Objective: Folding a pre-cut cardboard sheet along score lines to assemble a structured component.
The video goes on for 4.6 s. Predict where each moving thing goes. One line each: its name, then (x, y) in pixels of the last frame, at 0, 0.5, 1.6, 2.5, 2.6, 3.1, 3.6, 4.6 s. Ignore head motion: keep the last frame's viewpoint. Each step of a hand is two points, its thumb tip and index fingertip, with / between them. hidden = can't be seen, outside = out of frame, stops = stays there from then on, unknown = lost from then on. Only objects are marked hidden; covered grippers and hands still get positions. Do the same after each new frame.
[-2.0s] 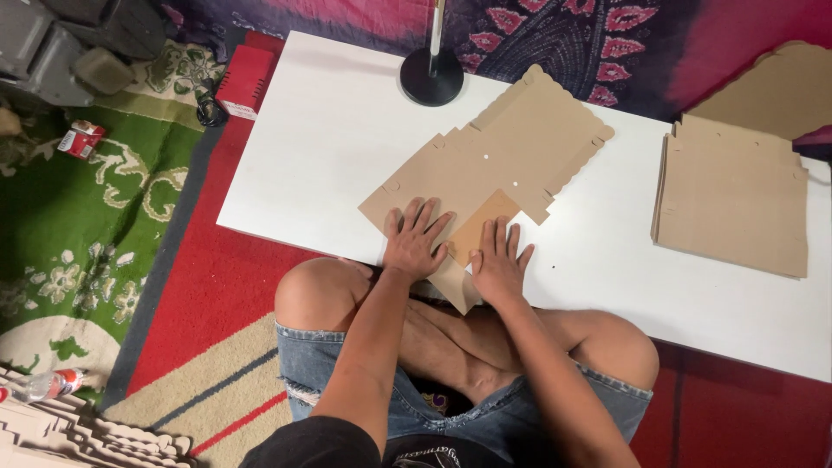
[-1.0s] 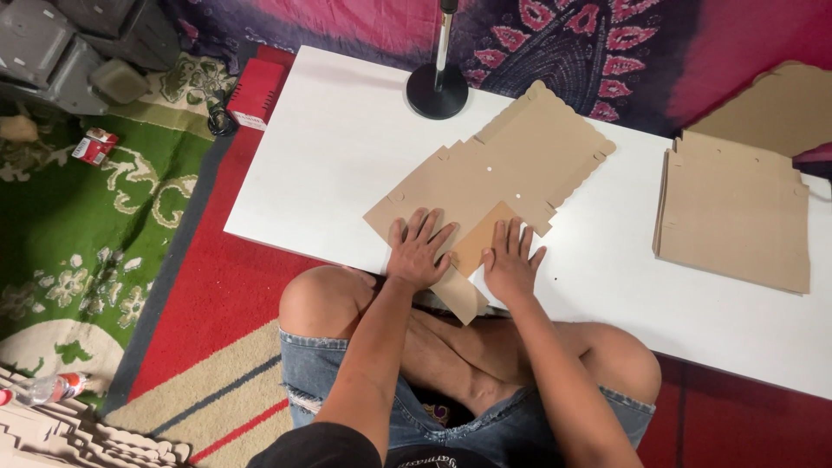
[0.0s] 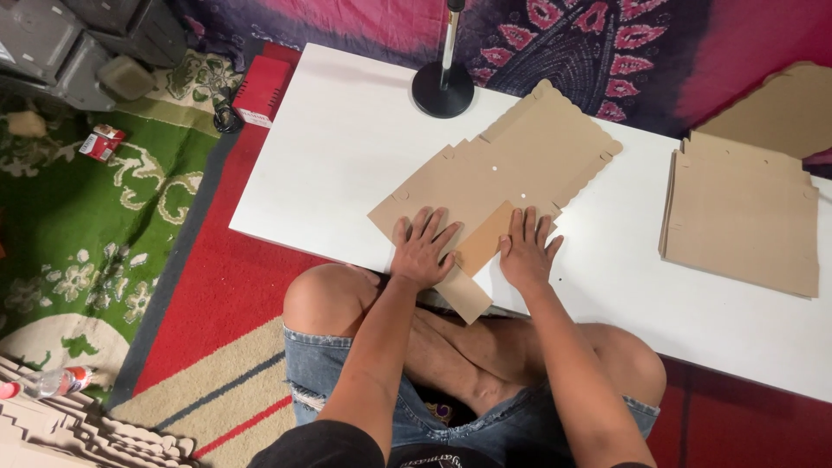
right hand: (507, 235)/(518, 213) (471, 272)/(480, 244) (470, 275)/(479, 246) (490, 255)/(501, 228) (478, 266)/(488, 238) (494, 246)/(506, 220) (490, 256)/(503, 231) (492, 256)/(505, 231)

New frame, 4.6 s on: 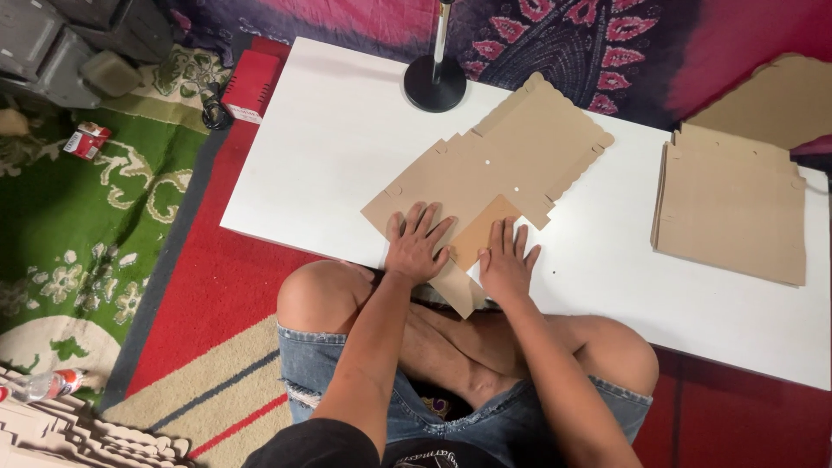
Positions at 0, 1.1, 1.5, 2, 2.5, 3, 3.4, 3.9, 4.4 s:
right hand: (485, 250)/(498, 225) (479, 254)/(490, 229) (475, 252)/(486, 224) (484, 247)/(496, 221) (475, 251)/(486, 225) (494, 236)/(506, 214) (463, 269)/(472, 240) (496, 229)/(510, 207) (455, 272)/(466, 242)

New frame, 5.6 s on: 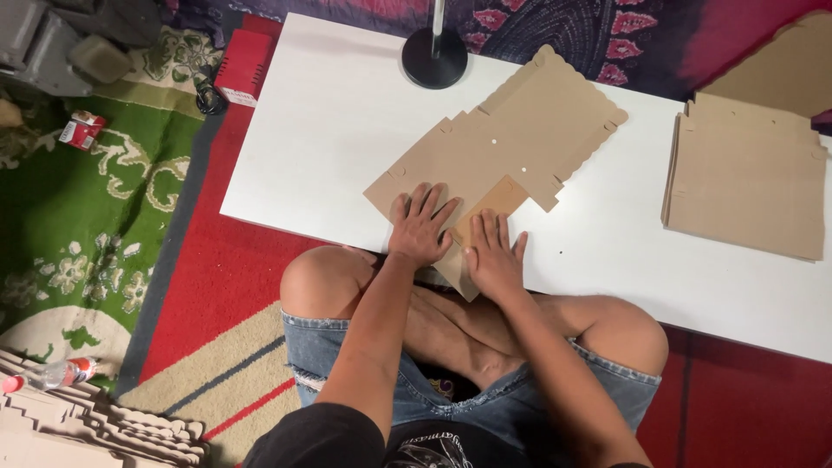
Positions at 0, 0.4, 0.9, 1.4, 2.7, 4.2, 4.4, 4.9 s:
right hand: (467, 246)/(475, 218) (503, 214)/(518, 189) (457, 264)/(465, 232) (504, 213)/(515, 188) (481, 235)/(493, 206) (469, 247)/(477, 218) (493, 221)/(502, 194) (469, 245)/(482, 216)

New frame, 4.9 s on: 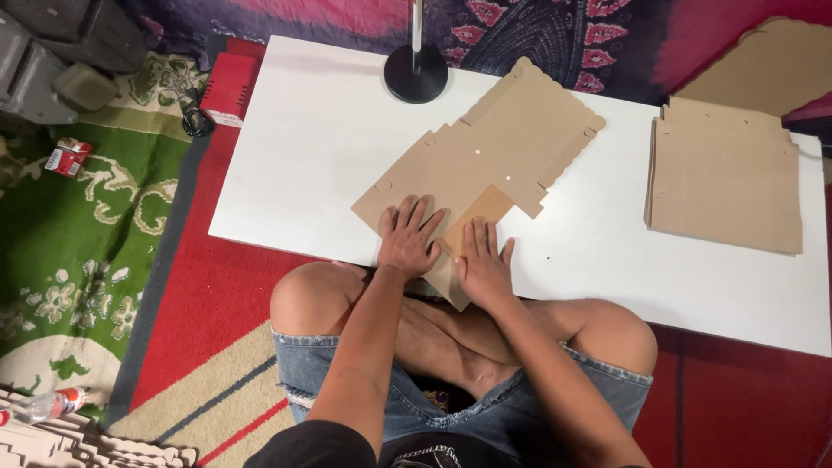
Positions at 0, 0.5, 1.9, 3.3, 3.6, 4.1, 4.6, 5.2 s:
right hand: (456, 255)/(467, 225) (473, 236)/(480, 210) (486, 223)/(500, 198) (451, 262)/(460, 231) (461, 250)/(468, 222) (488, 223)/(502, 199) (456, 258)/(462, 228) (477, 236)/(491, 209)

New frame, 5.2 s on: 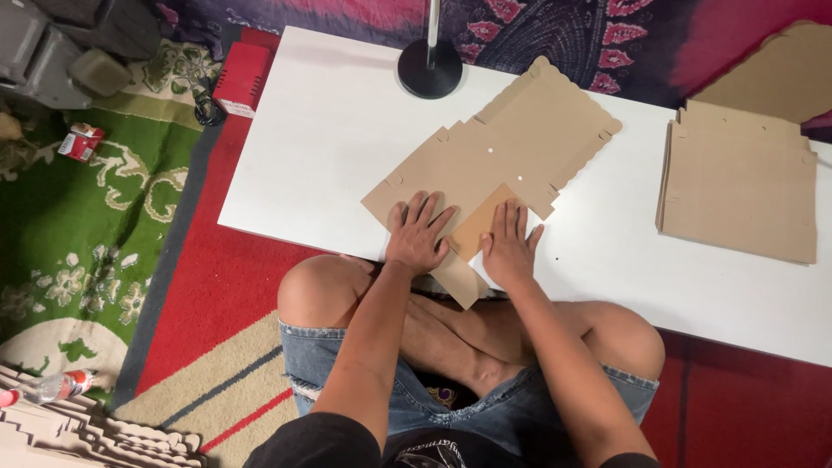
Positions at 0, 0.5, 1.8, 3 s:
right hand: (487, 234)/(501, 208) (470, 248)/(479, 220) (495, 225)/(502, 200) (501, 221)/(511, 196)

